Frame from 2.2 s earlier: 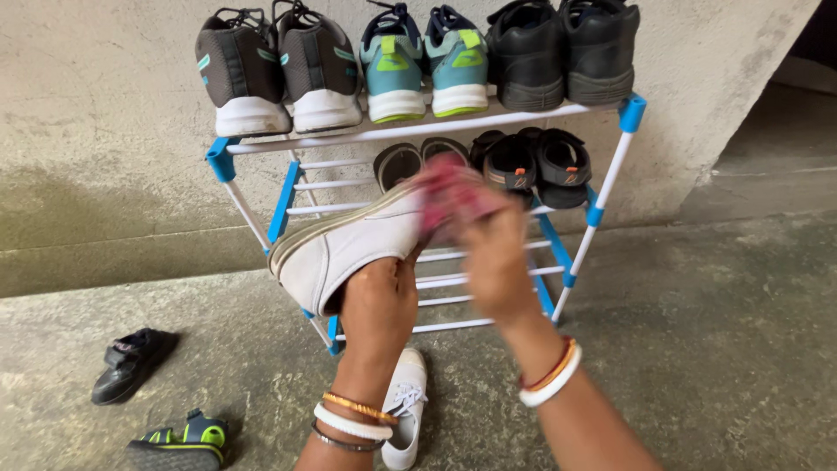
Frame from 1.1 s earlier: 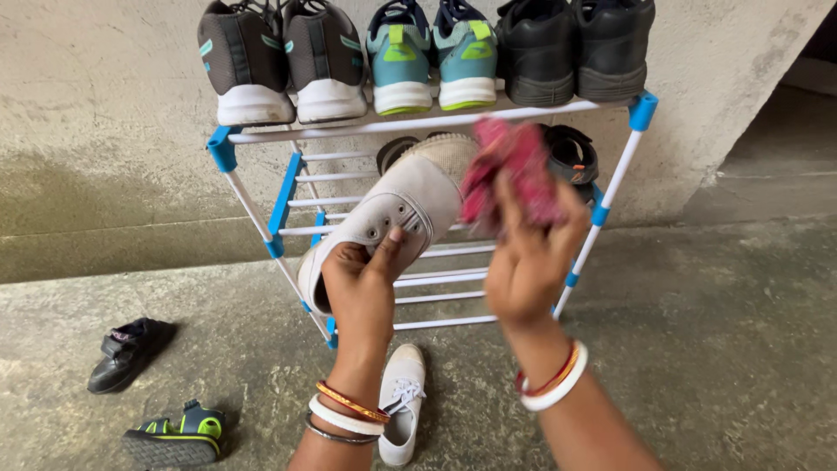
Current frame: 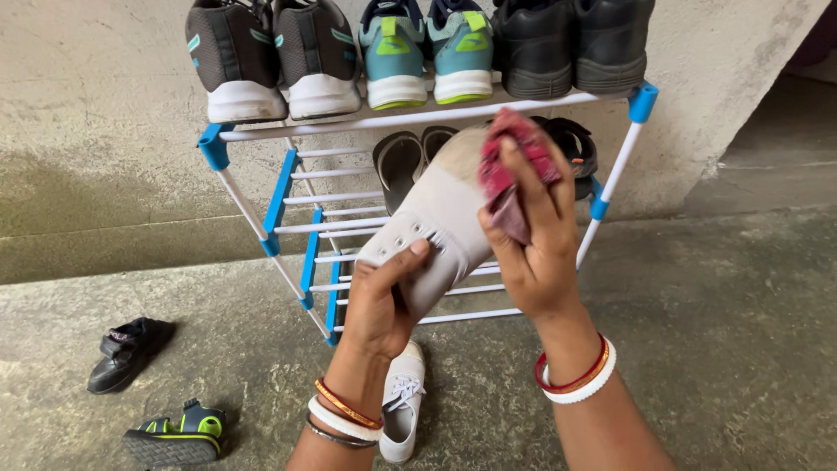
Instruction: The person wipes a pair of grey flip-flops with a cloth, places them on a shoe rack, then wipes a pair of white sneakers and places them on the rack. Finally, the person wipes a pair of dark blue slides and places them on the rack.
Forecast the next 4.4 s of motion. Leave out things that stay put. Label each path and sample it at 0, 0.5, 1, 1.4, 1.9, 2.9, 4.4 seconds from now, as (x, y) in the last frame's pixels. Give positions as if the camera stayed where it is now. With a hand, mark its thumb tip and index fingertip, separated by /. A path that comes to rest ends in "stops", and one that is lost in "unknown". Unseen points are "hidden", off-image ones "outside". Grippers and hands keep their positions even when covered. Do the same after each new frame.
white sneaker without laces: (429, 225) (413, 265) (436, 231) (434, 244) (404, 252) (377, 236) (374, 232)
pink patterned cloth: (518, 167) (495, 194) (553, 239) (581, 255) (547, 219) (565, 239) (432, 275)
left hand: (420, 246)/(425, 223) (460, 299)/(463, 267) (421, 249)/(427, 226) (432, 265)/(442, 238) (414, 272)/(421, 256) (377, 263)/(378, 236) (384, 261)/(383, 231)
right hand: (479, 210)/(503, 149) (496, 217)/(489, 180) (522, 255)/(557, 198) (572, 250)/(578, 191) (547, 215)/(533, 177) (572, 277)/(574, 201) (441, 259)/(426, 242)

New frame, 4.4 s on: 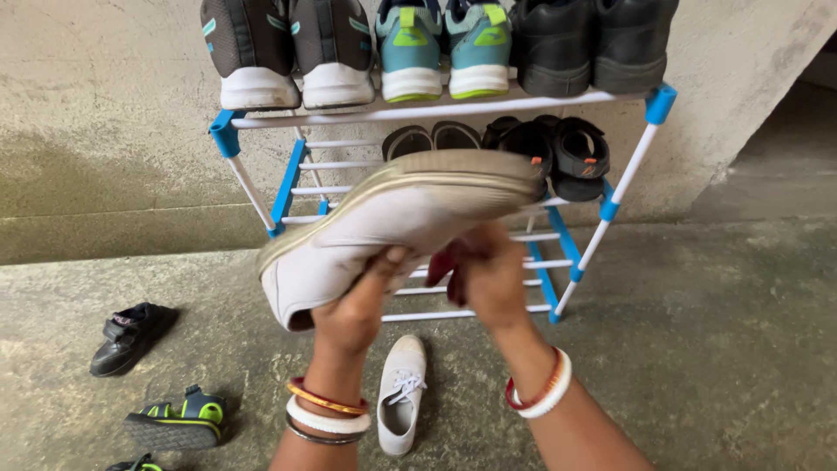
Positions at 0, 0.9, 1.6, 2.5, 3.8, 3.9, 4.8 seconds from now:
white sneaker without laces: (395, 222) (424, 221) (395, 188) (426, 234) (420, 235) (387, 204) (353, 207)
pink patterned cloth: (447, 268) (487, 264) (425, 217) (526, 210) (460, 207) (399, 258) (446, 262)
left hand: (404, 252)/(403, 222) (435, 246)/(437, 226) (322, 207)/(408, 185) (418, 233)/(454, 218) (392, 225)/(413, 216) (326, 217)/(362, 196) (302, 221)/(339, 182)
right hand: (456, 252)/(442, 234) (524, 211)/(503, 209) (394, 269)/(383, 216) (546, 213)/(515, 230) (448, 243)/(454, 189) (408, 289)/(392, 247) (451, 273)/(446, 229)

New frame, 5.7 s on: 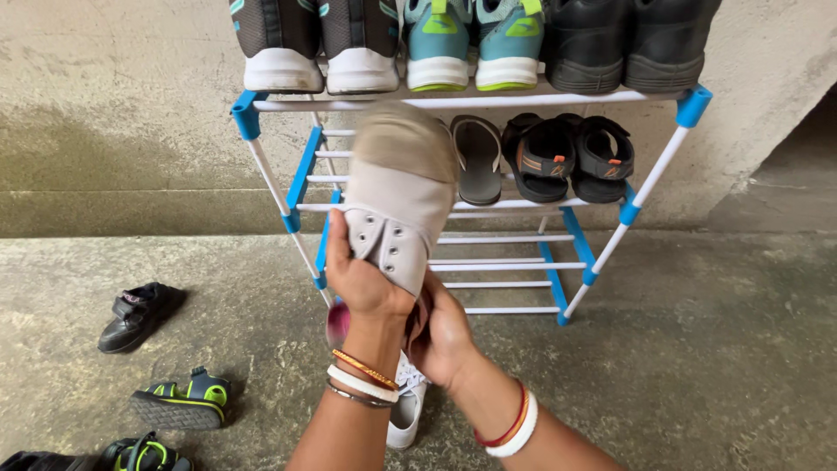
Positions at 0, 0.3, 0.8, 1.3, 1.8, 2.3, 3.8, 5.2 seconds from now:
white sneaker without laces: (395, 209) (406, 216) (372, 262) (446, 292) (404, 273) (409, 279) (398, 289) (370, 272)
pink patterned cloth: (379, 321) (469, 252) (404, 249) (365, 311) (459, 261) (463, 259) (416, 301) (423, 292)
left hand: (333, 214)/(370, 183) (402, 213)/(412, 204) (445, 255)/(446, 223) (408, 288)/(414, 253) (430, 292)/(437, 284) (439, 297)/(441, 286) (373, 272)/(400, 266) (344, 273)/(359, 268)
right hand: (431, 276)/(395, 273) (512, 238)/(495, 238) (407, 291)/(392, 257) (390, 334)/(344, 330) (477, 264)/(460, 248) (466, 265)/(465, 252) (435, 312)/(419, 295) (433, 309)/(434, 279)

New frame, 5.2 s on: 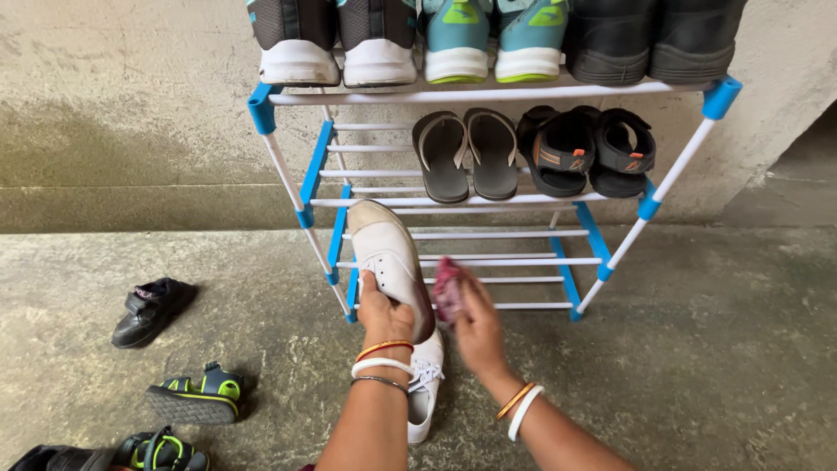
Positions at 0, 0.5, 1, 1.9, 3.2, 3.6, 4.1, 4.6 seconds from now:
white sneaker without laces: (390, 268) (378, 264) (398, 275) (443, 303) (439, 288) (442, 288) (435, 286) (453, 289)
pink patterned cloth: (447, 288) (449, 294) (461, 292) (481, 273) (503, 256) (513, 245) (501, 268) (506, 290)
left hand: (364, 269)/(378, 264) (349, 272)/(363, 261) (380, 275)/(390, 267) (456, 296)/(446, 306) (452, 292)/(444, 297) (442, 287)/(441, 288) (420, 283)/(424, 284) (441, 282)/(450, 281)
right hand: (458, 305)/(459, 275) (467, 313)/(456, 284) (474, 309)/(467, 284) (494, 293)/(480, 272) (507, 271)/(502, 250) (510, 275)/(500, 244) (495, 290)/(485, 262) (504, 308)/(499, 286)

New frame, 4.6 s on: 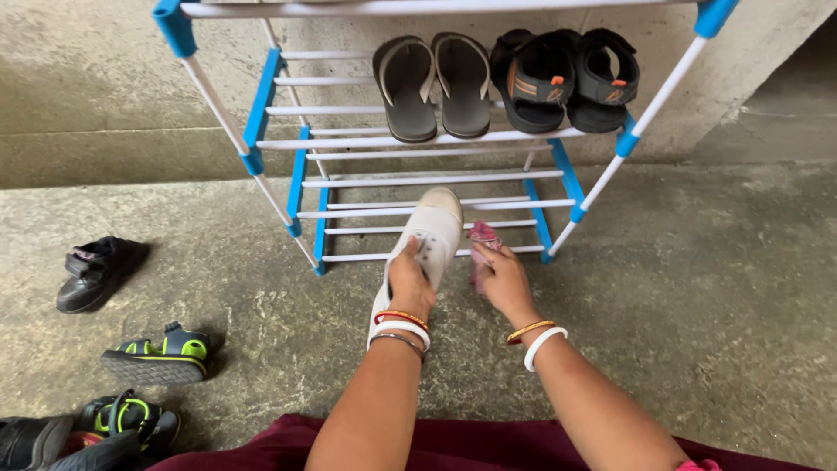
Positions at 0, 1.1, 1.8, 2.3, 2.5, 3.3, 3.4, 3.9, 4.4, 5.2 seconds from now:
white sneaker without laces: (426, 246) (474, 338) stops
white sneaker with laces: (379, 311) (379, 311) (352, 312) (329, 306) (328, 318) (447, 442) (467, 439) (455, 370) (443, 352) (458, 370)
pink patterned cloth: (483, 246) (477, 291) (450, 292) (449, 295) (448, 294) (482, 229) (500, 225) (501, 205) (480, 199) (476, 222)
left hand: (413, 239)/(423, 238) (424, 305)/(429, 307) (383, 325)/(390, 324) (382, 315)/(385, 317) (379, 322)/(382, 321) (422, 281)/(418, 268) (427, 279)/(421, 268) (418, 263)/(412, 260) (419, 264)/(413, 264) (422, 268)/(415, 270)
right hand: (480, 265)/(475, 241) (481, 323)/(474, 302) (451, 305)/(443, 289) (453, 307)/(444, 290) (455, 307)/(445, 289) (499, 254)/(481, 234) (508, 246)/(495, 220) (501, 237)/(487, 208) (490, 236)/(478, 209) (485, 247)/(466, 221)

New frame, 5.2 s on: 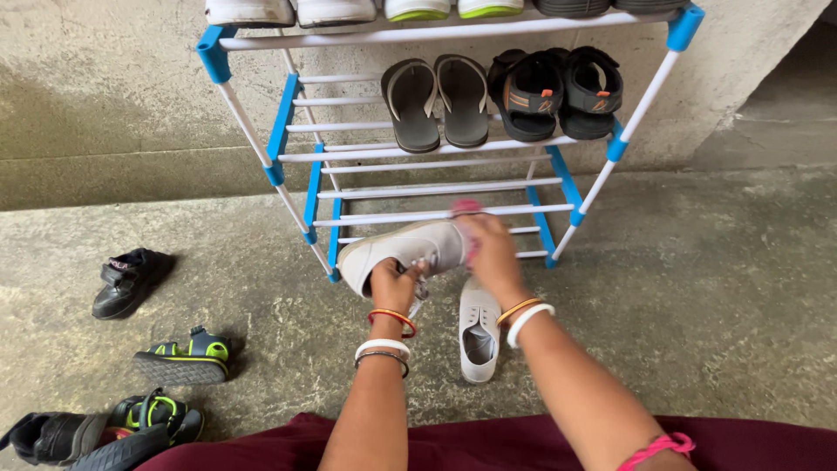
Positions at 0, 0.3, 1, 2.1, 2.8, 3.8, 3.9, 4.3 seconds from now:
white sneaker with laces: (405, 254) (395, 259) (408, 265) (407, 250) (383, 236) (403, 254) (404, 253) (395, 255)
pink patterned cloth: (467, 220) (416, 227) (447, 228) (464, 200) (430, 213) (450, 198) (456, 205) (405, 214)
left hand: (422, 264)/(416, 267) (416, 259)/(413, 258) (418, 265)/(412, 262) (377, 256)/(384, 253) (351, 251)/(366, 237) (429, 271)/(426, 280) (431, 272)/(427, 278) (424, 266)/(415, 254)
right hand: (476, 242)/(458, 219) (444, 259)/(425, 237) (472, 257)/(449, 239) (473, 239)/(457, 209) (447, 251)/(433, 227) (468, 226)/(456, 206) (474, 231)/(459, 206) (433, 242)/(413, 232)

